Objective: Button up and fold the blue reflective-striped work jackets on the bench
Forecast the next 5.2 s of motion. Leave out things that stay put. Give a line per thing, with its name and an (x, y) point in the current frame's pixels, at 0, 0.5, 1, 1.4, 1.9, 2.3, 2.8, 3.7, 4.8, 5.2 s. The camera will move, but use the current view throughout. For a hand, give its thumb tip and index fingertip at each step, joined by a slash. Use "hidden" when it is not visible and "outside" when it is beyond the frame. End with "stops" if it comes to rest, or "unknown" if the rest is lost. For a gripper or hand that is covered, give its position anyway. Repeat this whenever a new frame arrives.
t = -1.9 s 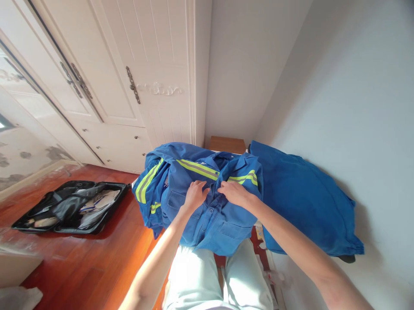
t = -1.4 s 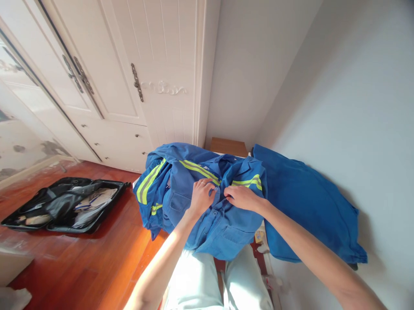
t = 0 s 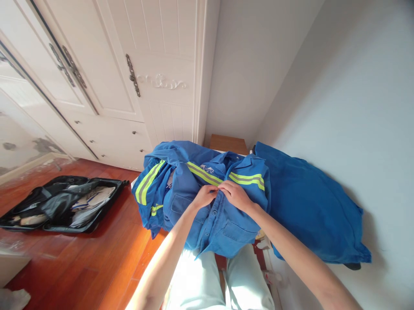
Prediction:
right hand: (222, 188)/(217, 189) (225, 191)/(220, 190) (222, 193)/(219, 187) (225, 195)/(221, 188) (225, 198)/(223, 199) (225, 194)/(226, 196) (225, 195)/(222, 198) (226, 195)/(220, 189) (226, 191)/(223, 194) (226, 190)/(223, 194)

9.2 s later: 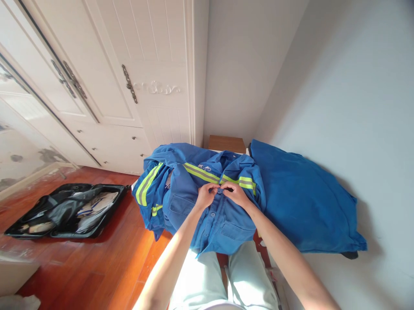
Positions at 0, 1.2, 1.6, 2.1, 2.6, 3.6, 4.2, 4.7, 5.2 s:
left hand: (215, 190)/(220, 188) (219, 195)/(220, 188) (214, 190)/(217, 188) (224, 181)/(220, 179) (222, 169)/(225, 171) (222, 175)/(226, 176) (225, 174)/(226, 175) (223, 173)/(223, 171) (220, 174)/(224, 169)
right hand: (224, 191)/(220, 190) (221, 186)/(223, 189) (225, 177)/(227, 173) (232, 179)/(238, 174) (226, 178)/(229, 169) (228, 181)/(223, 169) (230, 176)/(226, 177) (225, 175)/(221, 174) (223, 175)/(220, 175)

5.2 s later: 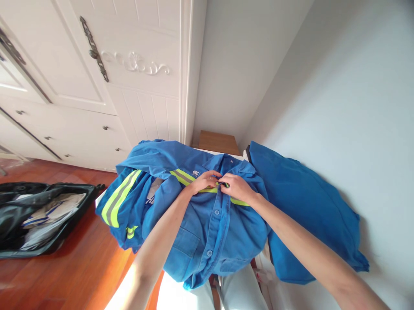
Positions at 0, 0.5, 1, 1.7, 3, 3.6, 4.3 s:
left hand: (218, 185)/(222, 178) (223, 195)/(223, 181) (220, 191)/(218, 183) (221, 188)/(219, 182) (224, 189)/(219, 182) (222, 190)/(218, 181) (221, 186)/(217, 179)
right hand: (221, 186)/(217, 185) (222, 186)/(216, 185) (221, 184)/(219, 187) (222, 182)/(216, 185) (220, 181)/(217, 186) (219, 181)/(218, 184) (215, 178)/(215, 181)

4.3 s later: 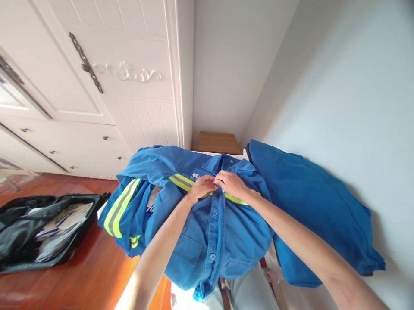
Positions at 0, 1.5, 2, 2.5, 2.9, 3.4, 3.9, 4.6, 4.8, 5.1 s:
blue work jacket with reflective stripes: (212, 218) (213, 219) (213, 218) (212, 218) (212, 219) (212, 219) (210, 224) (212, 228) stops
left hand: (221, 189)/(217, 182) (222, 191)/(218, 185) (224, 189)/(221, 187) (223, 192)/(221, 191) (220, 193)/(221, 193) (221, 191)/(220, 192) (220, 191)/(222, 194) (220, 194)/(219, 194) (219, 193)/(217, 197) (219, 194)/(215, 194)
right hand: (215, 181)/(215, 184) (225, 191)/(222, 192) (222, 186)/(222, 190) (222, 187)/(219, 183) (221, 189)/(217, 178) (222, 196)/(219, 192) (226, 193)/(221, 192) (246, 216)/(240, 212) (249, 217)/(244, 214) (246, 220)/(241, 217)

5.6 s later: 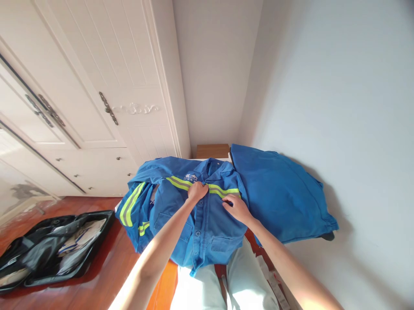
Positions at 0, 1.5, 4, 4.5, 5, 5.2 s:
blue work jacket with reflective stripes: (200, 213) (200, 212) hidden (200, 178) (218, 200) (215, 203)
right hand: (224, 202)/(221, 202) (240, 190)/(241, 180) unknown

